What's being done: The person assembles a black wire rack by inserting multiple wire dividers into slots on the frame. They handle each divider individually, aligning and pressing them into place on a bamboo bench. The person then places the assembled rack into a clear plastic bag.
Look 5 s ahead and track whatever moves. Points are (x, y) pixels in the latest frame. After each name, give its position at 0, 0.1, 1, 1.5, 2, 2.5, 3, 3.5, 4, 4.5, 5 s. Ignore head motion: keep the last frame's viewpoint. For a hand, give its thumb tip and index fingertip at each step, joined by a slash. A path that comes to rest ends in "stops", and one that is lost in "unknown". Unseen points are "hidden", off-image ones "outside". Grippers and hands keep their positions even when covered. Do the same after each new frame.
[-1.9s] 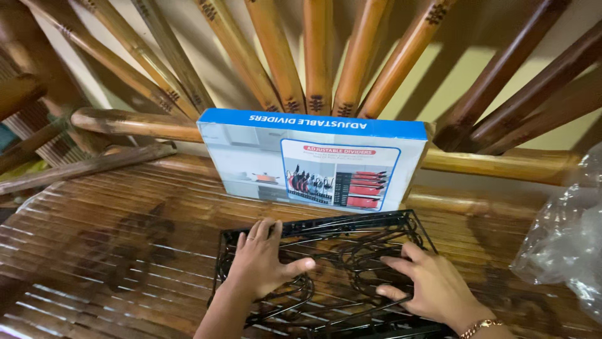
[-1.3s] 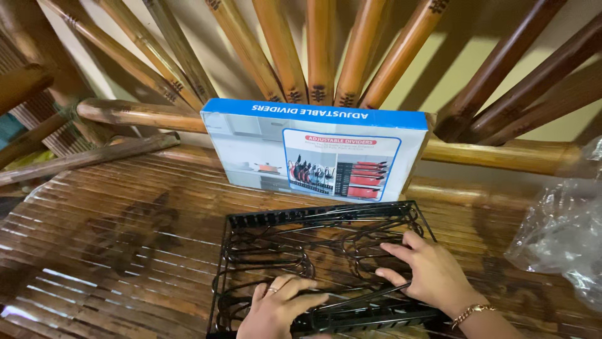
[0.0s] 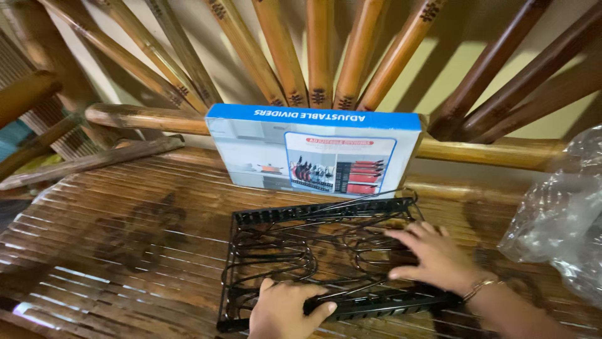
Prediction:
black wire rack with dividers: (331, 261) (331, 261) (331, 261) (331, 261) (345, 266) (535, 329) outside outside hidden hidden hidden
clear plastic bag: (559, 218) (559, 218) (559, 218) (559, 218) (559, 218) (559, 218) (559, 218) (559, 218) outside (379, 255) (340, 261)
left hand: (335, 307)/(324, 291) (336, 310)/(322, 279) (343, 314)/(315, 257) (314, 286)/(274, 242) (232, 277)/(230, 260) (294, 257)/(294, 229) (309, 261)/(296, 256) (303, 259)/(298, 257) (387, 271)/(343, 225) (403, 332)/(362, 251) (262, 284)/(254, 263)
right hand: (390, 277)/(388, 232) (385, 282)/(389, 240) (374, 256)/(398, 218) (409, 261)/(428, 226) (470, 262)/(467, 256) outside (580, 316)/(560, 324) (533, 318)/(546, 322) (542, 227)/(565, 199) outside/(489, 300) (533, 266)/(542, 236)

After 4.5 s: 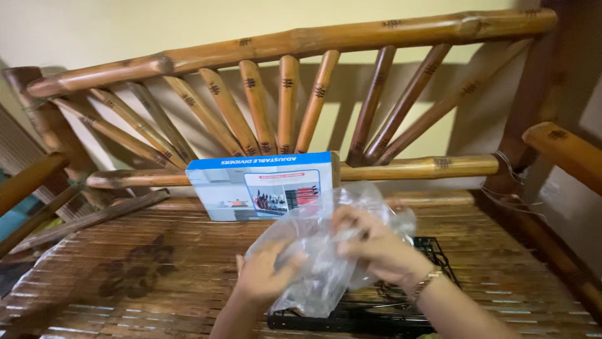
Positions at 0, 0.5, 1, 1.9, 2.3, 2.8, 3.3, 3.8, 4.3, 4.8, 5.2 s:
black wire rack with dividers: (376, 297) (376, 297) (366, 279) (369, 264) (327, 260) (328, 250) (325, 288) (295, 299) (268, 294) (225, 289) (218, 287)
clear plastic bag: (325, 247) (301, 261) (80, 313) (117, 330) (179, 266) (244, 239) (227, 269) (197, 282) (196, 294) (146, 270) (149, 263)
left hand: (306, 261)/(286, 225) (233, 264)/(227, 253) (211, 260)/(198, 234) (215, 250)/(211, 253) (219, 213)/(226, 189) (379, 282)/(380, 249) (307, 269)/(287, 240) (305, 302)/(283, 302) (294, 334)/(291, 331) (231, 295)/(217, 303) (210, 282)/(207, 286)
right hand: (338, 248)/(337, 229) (372, 215)/(382, 201) (362, 331)/(361, 299) (387, 266)/(387, 235) (376, 258)/(374, 226) (362, 243)/(367, 206) (325, 300)/(310, 261) (346, 320)/(344, 277) (338, 325)/(352, 308) outside/(287, 330) (268, 314)/(272, 301)

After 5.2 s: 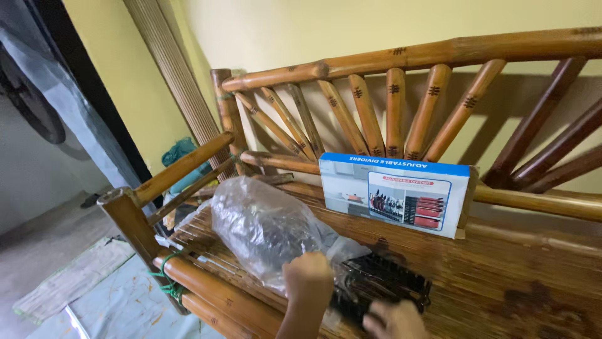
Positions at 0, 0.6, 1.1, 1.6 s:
black wire rack with dividers: (334, 271) (368, 258) (399, 255) (350, 273)
clear plastic bag: (277, 234) (345, 244) (371, 252) (311, 259)
left hand: (323, 265)/(321, 268) (450, 291)/(435, 275) (410, 282)/(390, 263) (422, 277)/(413, 284)
right hand: (367, 315)/(371, 304) (435, 268)/(424, 273) (455, 267)/(445, 281) (428, 297)/(426, 299)

